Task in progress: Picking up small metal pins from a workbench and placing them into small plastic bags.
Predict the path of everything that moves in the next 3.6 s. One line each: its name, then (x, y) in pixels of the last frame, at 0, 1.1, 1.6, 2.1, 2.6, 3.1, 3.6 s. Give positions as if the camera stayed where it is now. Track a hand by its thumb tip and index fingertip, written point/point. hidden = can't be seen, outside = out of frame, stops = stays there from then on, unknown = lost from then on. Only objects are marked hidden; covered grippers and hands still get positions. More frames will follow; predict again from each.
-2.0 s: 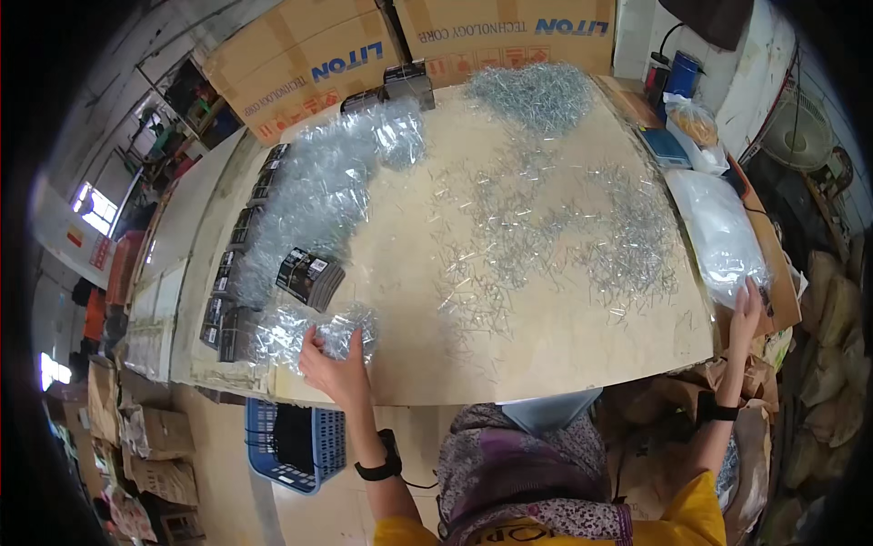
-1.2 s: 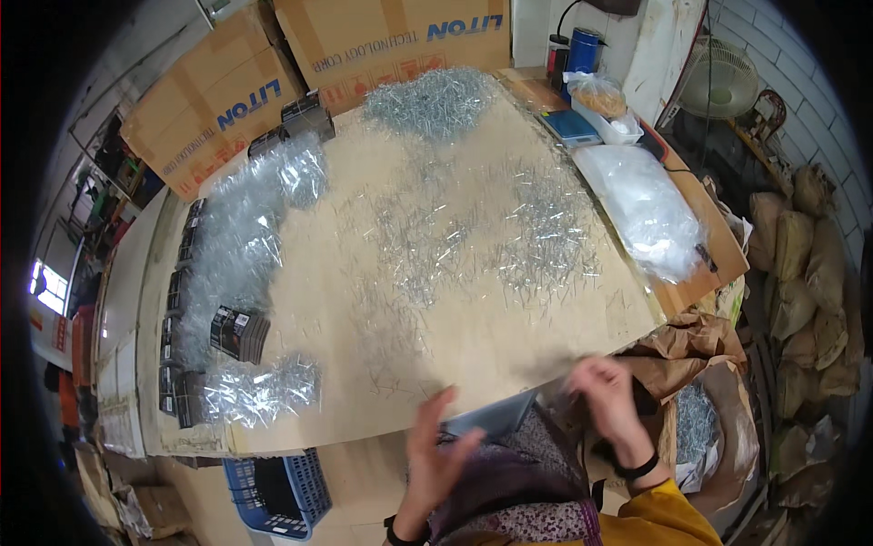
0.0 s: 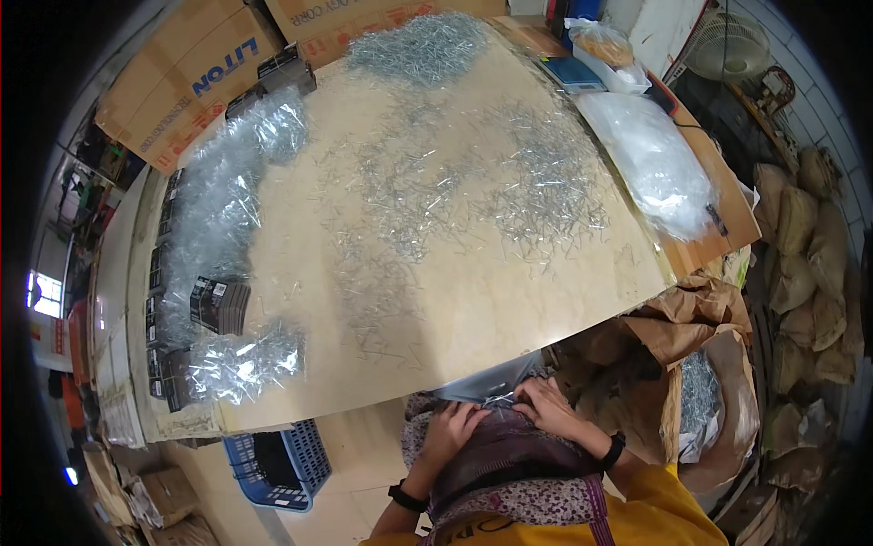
small clear plastic bag: (496, 404) (505, 419) (505, 414) (505, 410) (515, 417) (516, 416) (509, 417)
loose small metal pins: (457, 198) (493, 323) (484, 366) (429, 203) stops
left hand: (483, 418)/(479, 411) (498, 423)/(494, 417) (500, 430)/(495, 419) (500, 424)/(496, 417) (498, 429)/(496, 422) stops
right hand: (515, 410)/(518, 397) (547, 310)/(514, 285) (461, 389)/(458, 364) (523, 309)/(500, 282) (527, 362)/(499, 343) (553, 394)/(541, 387) (520, 426)/(512, 408)

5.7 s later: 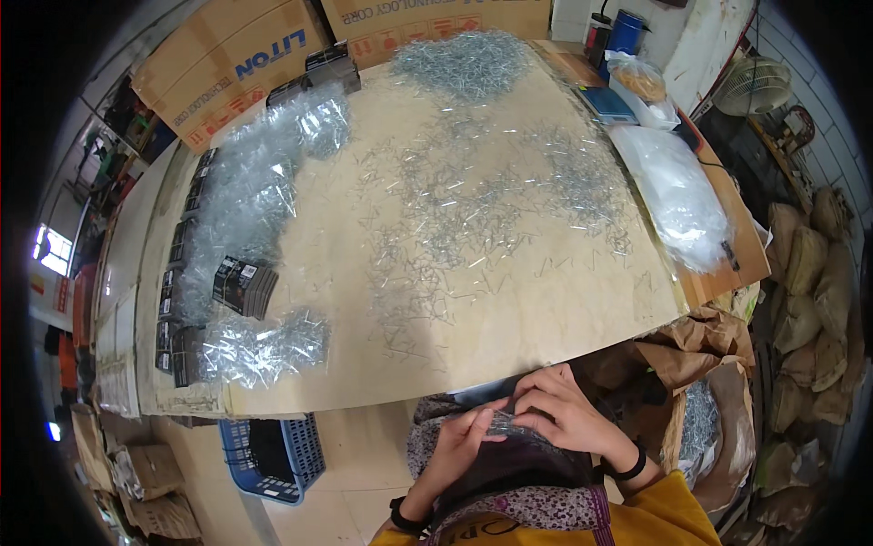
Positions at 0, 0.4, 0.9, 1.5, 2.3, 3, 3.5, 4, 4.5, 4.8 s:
small clear plastic bag: (505, 423) (497, 419) (500, 420) (493, 423) (313, 337) stops
small clear plastic bag: hidden hidden hidden hidden (693, 255) (514, 423) (518, 440) (510, 431) stops
left hand: (488, 413)/(504, 403) (477, 408)/(494, 396) (481, 409)/(492, 401) (491, 415)/(493, 402) (368, 370)/(341, 355) (498, 415)/(499, 406) (497, 422)/(494, 410) (496, 437)/(486, 434) (496, 438)/(496, 427) (504, 430)/(503, 420)
right hand: (519, 426)/(519, 414) (519, 427)/(523, 415) (511, 431)/(516, 416) (516, 412)/(523, 407) (684, 267)/(692, 264) (520, 415)/(520, 392) (526, 422)/(522, 418) (524, 433)/(533, 426) (496, 382)/(497, 350) (382, 345)/(368, 306)

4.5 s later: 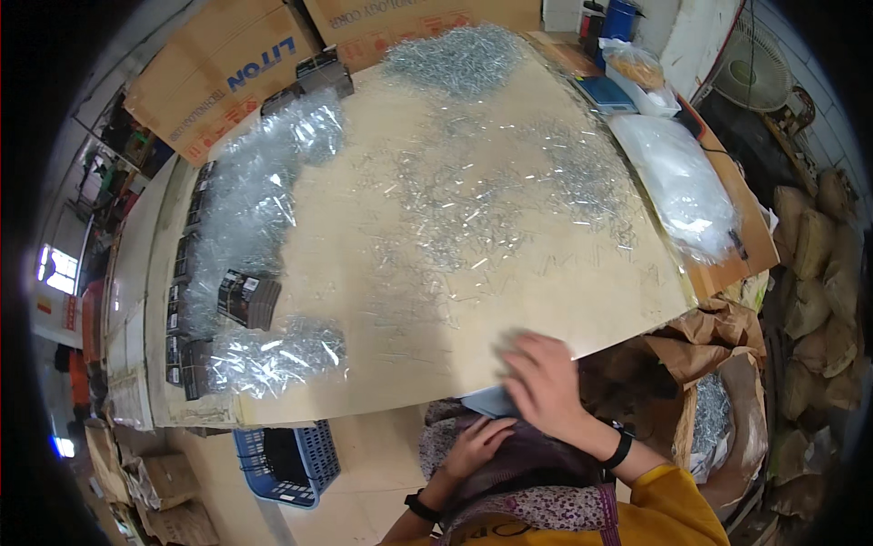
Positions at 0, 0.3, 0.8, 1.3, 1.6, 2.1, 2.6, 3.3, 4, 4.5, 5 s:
small clear plastic bag: (518, 431) (523, 431) (531, 430) (533, 432) (534, 433) (536, 434) (532, 423) (533, 424) (528, 440) (528, 422) (476, 378)
loose small metal pins: (461, 212) (461, 212) (512, 322) (509, 357) (509, 369) (490, 205) stops
left hand: (510, 436)/(510, 426) (517, 429)/(516, 418) (524, 433)/(519, 428) (526, 442)/(521, 435) (525, 440)/(520, 434) (523, 439)/(520, 433) (523, 444)/(523, 439) (522, 439)/(523, 435) (522, 457)/(523, 424) (518, 421)/(527, 405) (465, 391)/(455, 377)
right hand: (508, 382)/(508, 351) (391, 348)/(376, 309) (547, 322)/(524, 297) (500, 401)/(499, 344) (478, 375)/(472, 339) (513, 393)/(497, 367) (555, 422)/(547, 410) (544, 435)/(544, 412) (548, 438)/(541, 434) (540, 414)/(534, 397) (520, 349)/(510, 322)

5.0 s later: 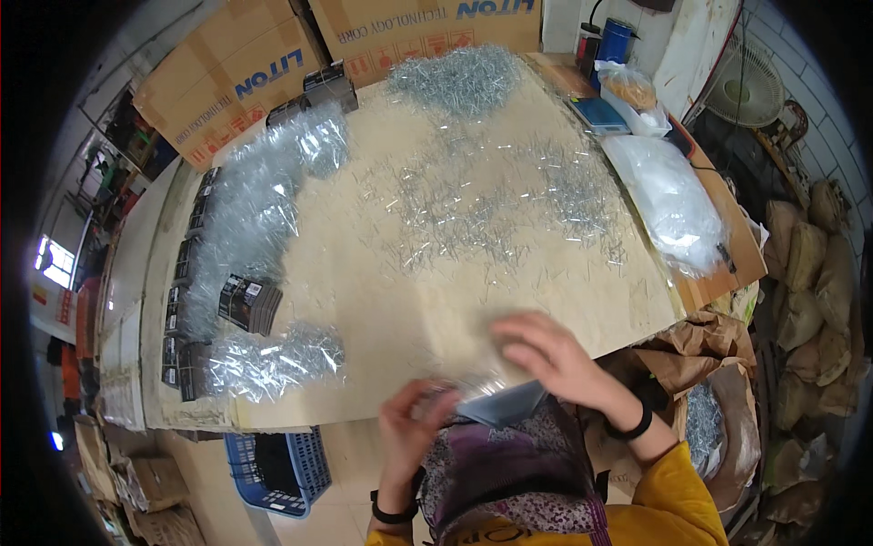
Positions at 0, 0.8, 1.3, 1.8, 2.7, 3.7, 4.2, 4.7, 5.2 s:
small clear plastic bag: (467, 386) (314, 347) (322, 348) stops
small clear plastic bag: hidden hidden (692, 260) (694, 272) (529, 427) (515, 447) (510, 445) (514, 439) hidden
loose small metal pins: (461, 218) (461, 218) (461, 218) (461, 218) (461, 218) (461, 218) (461, 218) (499, 329) (481, 360)
left hand: (456, 400)/(447, 386) (332, 351)/(284, 336) (375, 381)/(345, 360) (425, 397)/(409, 374) (509, 445)/(499, 448) (500, 459)/(486, 458) (489, 443)/(491, 439) (502, 441)/(500, 435) (515, 453)/(512, 445)
right hand: (509, 358)/(499, 333) (691, 278)/(696, 262) (683, 271)/(686, 266) (678, 282)/(683, 276) (552, 399)/(548, 396) (529, 448)/(533, 445) (546, 382)/(557, 373) (492, 352)/(479, 323) (440, 382)/(441, 326)

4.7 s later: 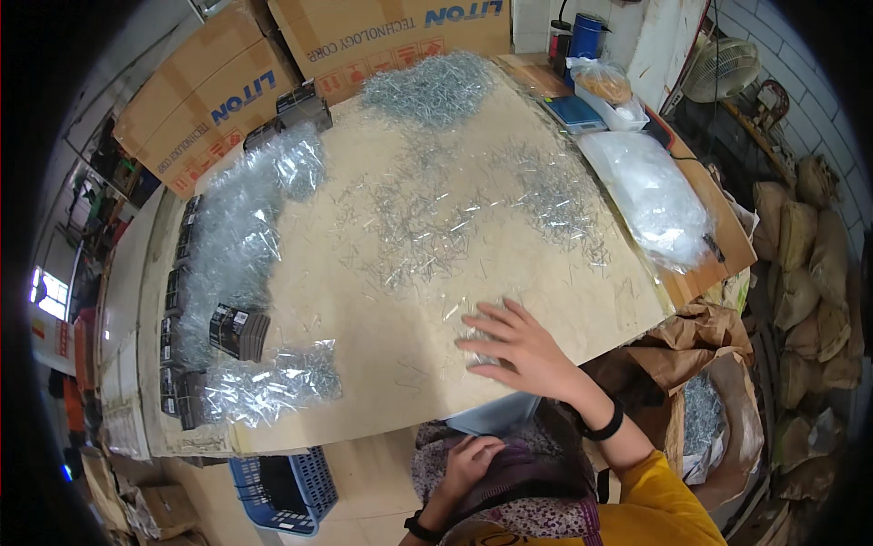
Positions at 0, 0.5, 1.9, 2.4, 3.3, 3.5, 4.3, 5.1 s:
small clear plastic bag: (511, 445) hidden (516, 447) (514, 450) (458, 357) (461, 361) (444, 355) (335, 358)
loose small metal pins: (480, 344) (464, 375) (437, 222) (437, 222) (526, 208) (543, 246) (472, 279) (472, 279)
left hand: (500, 448)/(498, 442) (514, 459)/(511, 452) (509, 464)/(508, 458) (501, 462)/(500, 453) (453, 394)/(444, 368) (461, 388)/(451, 364) (432, 364)/(420, 348) (435, 411)/(457, 389)
right hand: (481, 363)/(466, 335) (431, 396)/(427, 340) (527, 459)/(514, 440) (538, 448)/(516, 444) (503, 229)/(502, 193) (511, 275)/(496, 237) (478, 322)/(474, 306) (487, 421)/(484, 411)

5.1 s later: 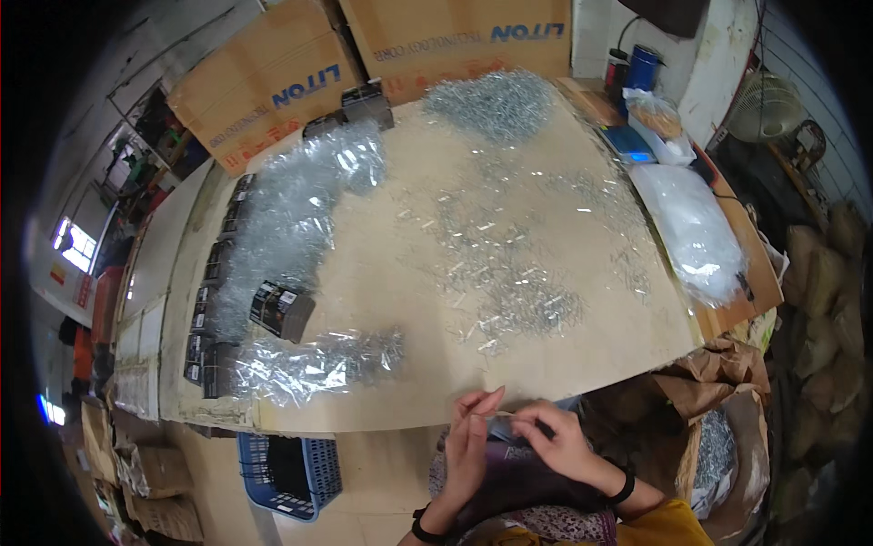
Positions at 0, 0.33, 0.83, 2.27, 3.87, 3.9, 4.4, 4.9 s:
small clear plastic bag: (501, 426) (533, 459) (537, 481) (531, 459) hidden hidden (540, 461) (538, 472)
loose small metal pins: (518, 289) (518, 289) (518, 289) (526, 295) (534, 361) (533, 361) (519, 377) (522, 419)
left hand: (470, 412)/(491, 395) (514, 444)/(515, 439) (527, 476)/(521, 475) (508, 473)/(522, 462) unknown
right hand: (515, 429)/(514, 419) (543, 448)/(535, 423) (547, 463)/(539, 459) (546, 370)/(545, 348) (572, 336)/(563, 294) (571, 340)/(570, 295) (510, 400)/(510, 373) (507, 435)/(504, 405)

